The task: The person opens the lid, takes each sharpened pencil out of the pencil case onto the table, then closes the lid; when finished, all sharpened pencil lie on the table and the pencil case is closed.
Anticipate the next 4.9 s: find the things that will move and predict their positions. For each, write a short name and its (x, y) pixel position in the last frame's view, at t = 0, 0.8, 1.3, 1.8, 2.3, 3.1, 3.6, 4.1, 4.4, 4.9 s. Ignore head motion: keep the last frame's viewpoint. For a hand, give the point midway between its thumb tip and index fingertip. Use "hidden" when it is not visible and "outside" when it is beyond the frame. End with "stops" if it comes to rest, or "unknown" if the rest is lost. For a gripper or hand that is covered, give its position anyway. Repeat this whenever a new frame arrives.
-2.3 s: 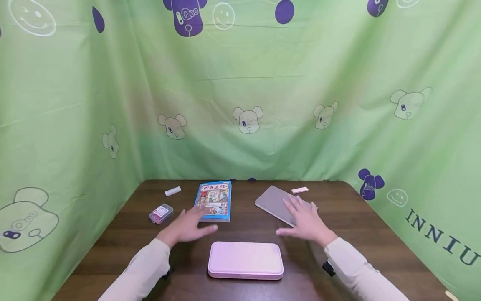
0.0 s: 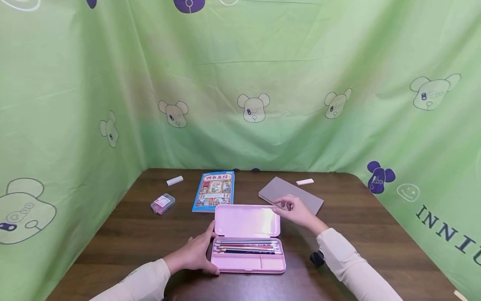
red pencil: hidden hidden hidden (247, 245) (262, 236) (298, 231) (310, 236) stops
right hand: (277, 211) (278, 250) (275, 250) (277, 247) (288, 237) (326, 236) (339, 241) (339, 244) (337, 243) (326, 234)

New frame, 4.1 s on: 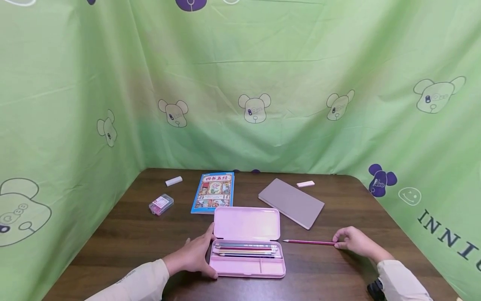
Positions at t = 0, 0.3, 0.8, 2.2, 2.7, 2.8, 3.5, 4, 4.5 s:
right hand: (340, 249) (338, 247) (327, 238) (278, 244) (274, 250) (274, 249) (273, 258) (273, 258) (283, 248)

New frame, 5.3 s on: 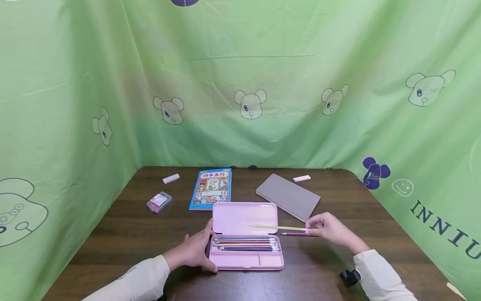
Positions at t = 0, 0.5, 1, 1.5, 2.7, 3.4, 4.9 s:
pale yellow pencil: (280, 227) (306, 232) (310, 240) stops
right hand: (311, 235) (339, 240) (340, 245) (335, 238) (297, 230) (277, 236) (272, 250)

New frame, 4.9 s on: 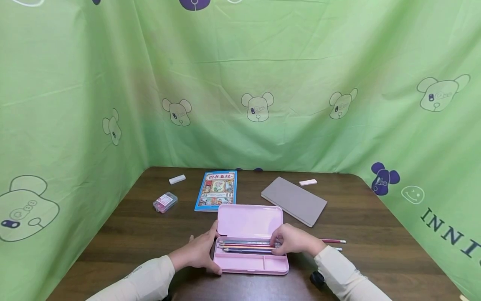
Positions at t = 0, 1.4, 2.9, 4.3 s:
dark blue pencil: (250, 251) (273, 237) (312, 248) (314, 248)
right hand: (276, 254) (299, 242) (340, 255) (291, 235)

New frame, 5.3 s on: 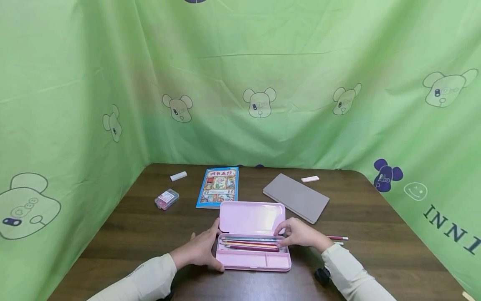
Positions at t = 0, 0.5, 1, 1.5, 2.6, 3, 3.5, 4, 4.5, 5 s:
peach pencil: (252, 245) (252, 244) (251, 244) (256, 243) (291, 232) (312, 236) (323, 249) stops
right hand: (280, 245) (282, 251) (282, 251) (284, 247) (322, 237) (346, 243) (356, 258) (349, 252) (326, 244) (296, 239)

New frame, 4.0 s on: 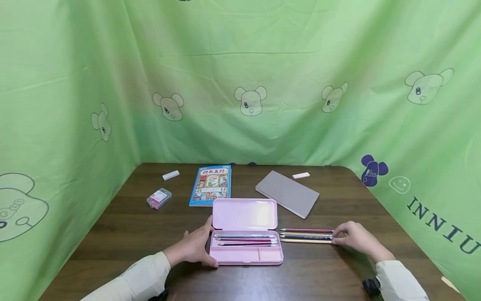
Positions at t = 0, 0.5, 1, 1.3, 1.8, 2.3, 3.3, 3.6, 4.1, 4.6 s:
pink-red striped pencil: hidden hidden hidden hidden (245, 240) (245, 240) (264, 230) (274, 227) (298, 229) (309, 233)
right hand: (338, 244) (316, 237) (288, 233) (274, 237) (270, 243) (271, 244) (288, 231) (297, 230) (324, 233) (340, 239)

